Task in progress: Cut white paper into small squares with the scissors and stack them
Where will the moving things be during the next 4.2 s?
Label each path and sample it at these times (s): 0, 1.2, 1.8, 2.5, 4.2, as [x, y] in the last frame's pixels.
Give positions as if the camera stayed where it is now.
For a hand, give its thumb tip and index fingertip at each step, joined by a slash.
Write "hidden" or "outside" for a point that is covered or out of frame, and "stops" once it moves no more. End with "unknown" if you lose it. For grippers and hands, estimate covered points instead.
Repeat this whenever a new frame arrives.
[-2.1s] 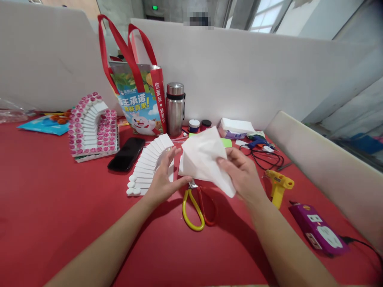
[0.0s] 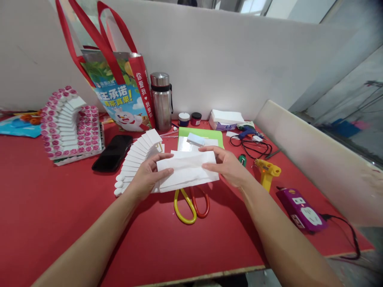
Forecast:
white paper sheet: [187, 170] [188, 169] [190, 179] [165, 160] [185, 183]
left hand: [174, 169]/[171, 156] [178, 171]/[178, 173] [165, 176]/[173, 183] [168, 168]/[168, 171] [190, 188]/[188, 190]
right hand: [202, 166]/[200, 152] [204, 166]/[202, 160] [212, 170]/[209, 173] [191, 192]/[191, 183] unknown

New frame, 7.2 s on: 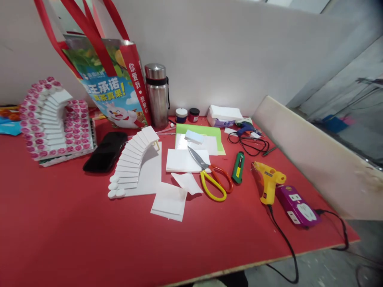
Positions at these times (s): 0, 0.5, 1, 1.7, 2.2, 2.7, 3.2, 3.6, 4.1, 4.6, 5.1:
scissors with yellow and red handles: [211, 176] [211, 176] [211, 176] [225, 181] [232, 205] stops
white paper sheet: hidden hidden [191, 160] [191, 160] [186, 162] [193, 162] [212, 144] [185, 159] [183, 158] [187, 153] [186, 153]

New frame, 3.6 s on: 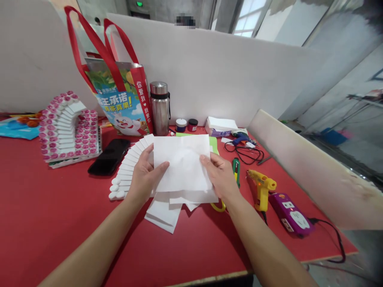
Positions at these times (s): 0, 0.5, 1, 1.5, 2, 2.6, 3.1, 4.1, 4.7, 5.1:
white paper sheet: [182, 163] [180, 162] [184, 158] [183, 158] [185, 168] [185, 174] [184, 170] [189, 175] [188, 173] [193, 180]
left hand: [169, 161]/[156, 144] [168, 161]/[167, 157] [169, 165]/[166, 155] [166, 162]/[166, 158] [167, 164]/[162, 165] [164, 166]/[169, 168] [173, 170]/[165, 153] [178, 168]/[182, 168] [177, 174]/[179, 169] [173, 182]/[177, 183]
right hand: [199, 157]/[196, 156] [196, 166]/[193, 160] [199, 163]/[197, 155] [200, 163]/[198, 158] [204, 160]/[206, 162] [205, 164]/[196, 162] [195, 170]/[200, 146] [192, 173]/[191, 159] [198, 174]/[196, 172] [211, 174]/[212, 176]

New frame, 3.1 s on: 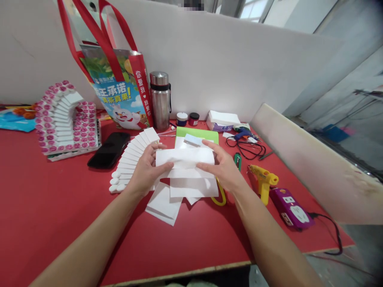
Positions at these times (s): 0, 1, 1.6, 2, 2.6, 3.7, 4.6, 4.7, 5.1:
white paper sheet: [185, 163] [190, 169] [189, 166] [195, 174] [185, 194] [186, 181] [166, 155] [165, 155] [168, 157]
white paper sheet: [194, 187] [194, 187] [194, 187] [194, 187] [194, 187] [194, 187] [194, 178] [193, 180] [193, 170]
left hand: [174, 163]/[165, 147] [179, 162]/[183, 162] [178, 168]/[180, 163] [174, 176]/[178, 177] [191, 189]/[189, 190] [188, 188]/[185, 191] [171, 158]/[170, 163] [171, 158]/[169, 164] [173, 160]/[171, 166]
right hand: [197, 164]/[202, 140] [193, 167]/[192, 153] [199, 168]/[197, 166] [213, 168]/[214, 170] [202, 176]/[203, 185] [210, 158]/[210, 161] [198, 166]/[195, 157] [199, 165]/[196, 158] [198, 151]/[197, 148]

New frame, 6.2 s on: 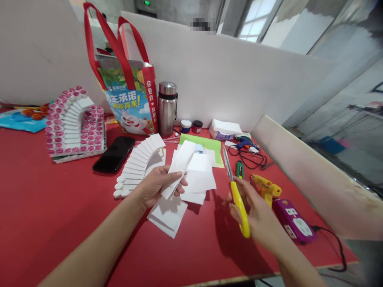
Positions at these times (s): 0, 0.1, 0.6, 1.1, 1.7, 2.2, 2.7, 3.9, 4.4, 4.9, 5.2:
scissors with yellow and red handles: [236, 193] [241, 196] [229, 221] [227, 219] [225, 216] [224, 215] [225, 214] [227, 196] [228, 196] [232, 211] [232, 211]
white paper sheet: [179, 168] [179, 168] [192, 182] [193, 186] [192, 185] [191, 185] [191, 187] [167, 195] [160, 243] stops
white paper sheet: [200, 177] [200, 177] [200, 177] [200, 177] [200, 177] [200, 177] [200, 177] [200, 177] [200, 177] [188, 179] [191, 174]
left hand: [186, 173]/[183, 177] [185, 174]/[184, 176] [197, 189]/[195, 194] [198, 192]/[197, 197] [198, 192]/[197, 197] [198, 192]/[197, 196] [198, 193]/[196, 198] [183, 177]/[190, 183] [179, 178]/[182, 173] [177, 179]/[175, 163] [181, 170]/[182, 165]
right hand: [226, 202]/[228, 179] [231, 209]/[226, 184] [221, 251]/[211, 205] [220, 246]/[211, 209] [215, 239]/[209, 209] [214, 235]/[209, 209] [211, 228]/[209, 209] [227, 193]/[229, 192] [227, 191]/[232, 192] [206, 184]/[206, 169] [212, 190]/[206, 181]

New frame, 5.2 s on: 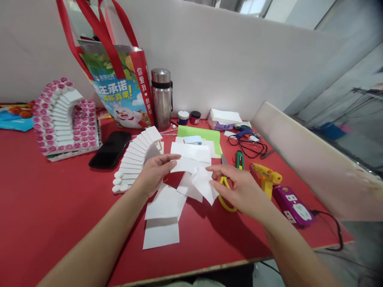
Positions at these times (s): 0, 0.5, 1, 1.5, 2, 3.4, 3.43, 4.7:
white paper sheet: [189, 166] [189, 156] [195, 165] [198, 172] [203, 174] [194, 175] [194, 175] [199, 170]
left hand: [179, 162]/[181, 158] [171, 158]/[180, 147] unknown
right hand: [212, 181]/[206, 172] [196, 163]/[197, 151] [210, 155]/[205, 156] [210, 167]/[207, 166] [216, 167]/[211, 165] [202, 176]/[204, 166] [202, 176]/[204, 166] [209, 170]/[207, 170]

